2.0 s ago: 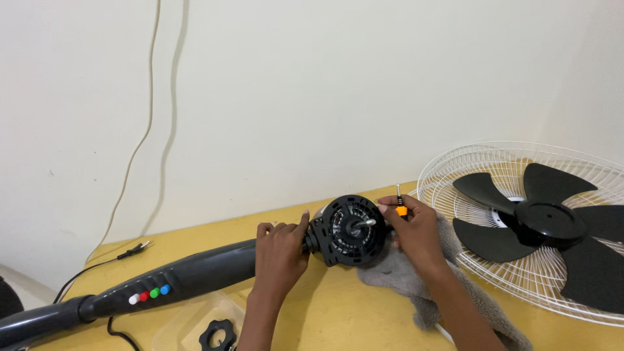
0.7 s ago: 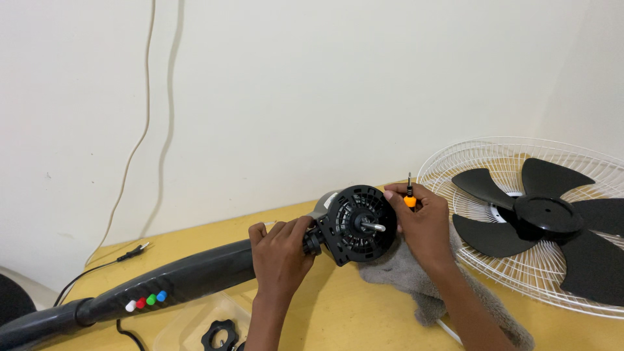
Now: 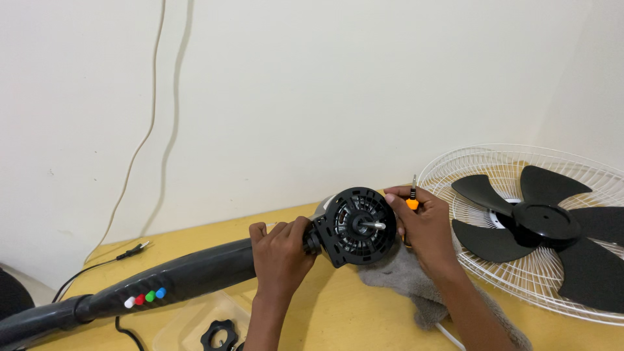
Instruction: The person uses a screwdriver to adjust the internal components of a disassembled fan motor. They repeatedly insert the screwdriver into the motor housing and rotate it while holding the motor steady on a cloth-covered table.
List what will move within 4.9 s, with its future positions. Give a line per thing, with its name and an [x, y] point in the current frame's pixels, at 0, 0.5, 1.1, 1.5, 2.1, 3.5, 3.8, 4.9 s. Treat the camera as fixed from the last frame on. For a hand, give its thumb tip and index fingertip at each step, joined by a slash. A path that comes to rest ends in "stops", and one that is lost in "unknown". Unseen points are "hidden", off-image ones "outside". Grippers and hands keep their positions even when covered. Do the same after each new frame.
left hand: [312, 240]/[306, 229] [310, 239]/[308, 224] [309, 239]/[307, 221] [310, 239]/[307, 222] [314, 247]/[309, 231] [314, 249]/[309, 226] [312, 244]/[308, 214] [312, 245]/[314, 219]

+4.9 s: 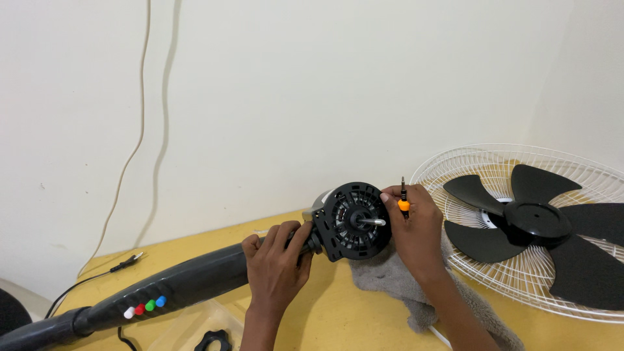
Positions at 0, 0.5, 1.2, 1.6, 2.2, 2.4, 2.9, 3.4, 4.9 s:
orange and black screwdriver: [404, 207] [408, 206] [406, 212] [392, 211] [389, 208] [400, 205] [418, 210] [402, 203] [396, 205]
left hand: [306, 251]/[307, 225] [303, 251]/[305, 228] [305, 251]/[306, 229] [306, 255]/[308, 232] [312, 260]/[313, 236] stops
right hand: [385, 197]/[386, 194] [383, 200]/[384, 197] [375, 206]/[368, 196] [360, 210]/[357, 203] [360, 214]/[369, 207] [363, 216]/[380, 203] [410, 184]/[400, 175] [389, 209]/[379, 194] [387, 213]/[395, 209]

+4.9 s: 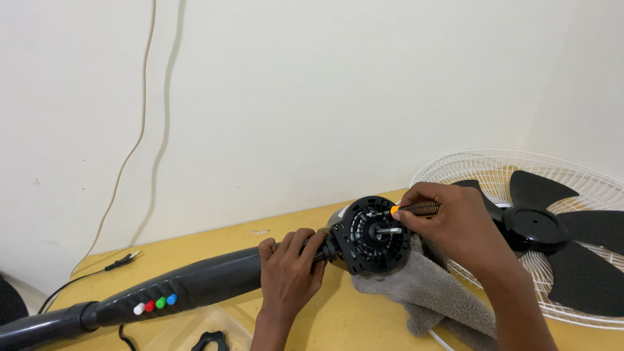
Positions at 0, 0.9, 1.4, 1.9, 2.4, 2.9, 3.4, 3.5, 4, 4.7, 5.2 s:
orange and black screwdriver: [404, 210] [403, 211] [402, 210] [400, 209] [392, 198] [384, 196] [386, 197] [385, 195] [383, 197] [379, 192] [380, 193]
right hand: [395, 217]/[402, 213] [396, 217]/[405, 216] [393, 215]/[390, 208] [393, 214]/[394, 208] [370, 201]/[383, 189] [381, 198]/[388, 171] [383, 194]/[391, 175] [385, 200]/[393, 170] [378, 198]/[388, 174] [383, 197]/[382, 158] [383, 197]/[385, 165]

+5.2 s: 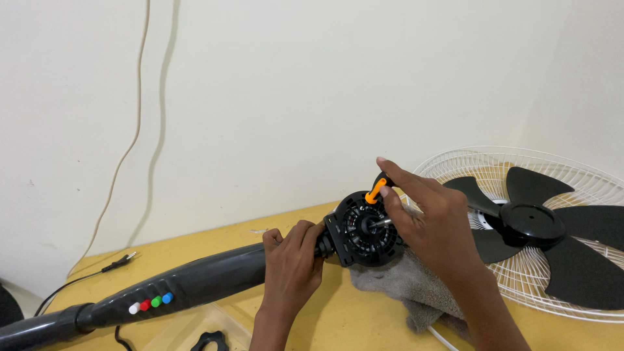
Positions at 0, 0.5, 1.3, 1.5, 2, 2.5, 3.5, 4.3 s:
right hand: [380, 194]/[382, 163] [372, 200]/[382, 168] [369, 198]/[391, 184] [372, 194]/[382, 175] [375, 193]/[390, 168] [375, 197]/[392, 174] [371, 198]/[386, 179] [368, 194]/[389, 170]

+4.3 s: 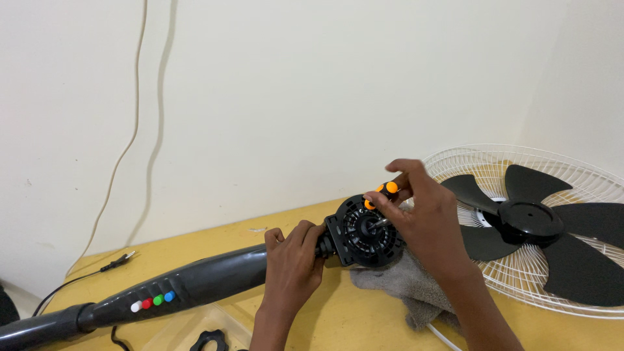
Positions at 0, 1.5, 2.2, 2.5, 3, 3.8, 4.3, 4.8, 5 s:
left hand: [322, 257]/[323, 230] [321, 258]/[324, 231] [322, 257]/[324, 232] [323, 258]/[324, 232] [320, 260]/[324, 233] [323, 258]/[324, 234] [323, 261]/[315, 243] [324, 262]/[318, 239] [325, 260]/[321, 236]
right hand: [368, 193]/[389, 170] [372, 200]/[384, 186] [378, 195]/[391, 181] [372, 198]/[398, 194] [377, 201]/[376, 174] [371, 197]/[371, 178] [374, 195]/[378, 180] [378, 197]/[368, 165] [367, 201]/[367, 180]

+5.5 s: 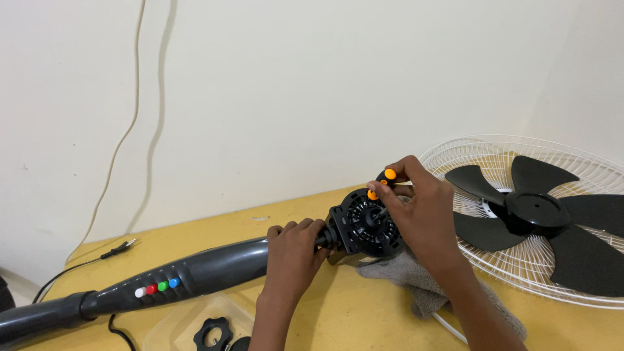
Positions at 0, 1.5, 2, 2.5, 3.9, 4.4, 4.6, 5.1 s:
black pedestal fan body with motor: [227, 262] [227, 261] [227, 261] [227, 262] [239, 262] [242, 264] [241, 264] [231, 266]
orange and black screwdriver: [379, 186] [382, 183] [391, 179] [381, 288] [345, 308] stops
small metal screw: hidden hidden hidden hidden hidden hidden [233, 333] [414, 245]
left hand: [328, 252]/[323, 228] [326, 251]/[322, 227] [325, 251]/[322, 229] [325, 249]/[320, 227] [326, 251]/[328, 239] [320, 251]/[327, 241] [326, 251]/[326, 240] [322, 256]/[320, 235]
right hand: [373, 182]/[386, 178] [381, 184]/[384, 165] [393, 178]/[400, 162] [372, 292]/[368, 270] outside outside [237, 335]/[242, 326] [418, 241]/[419, 249]

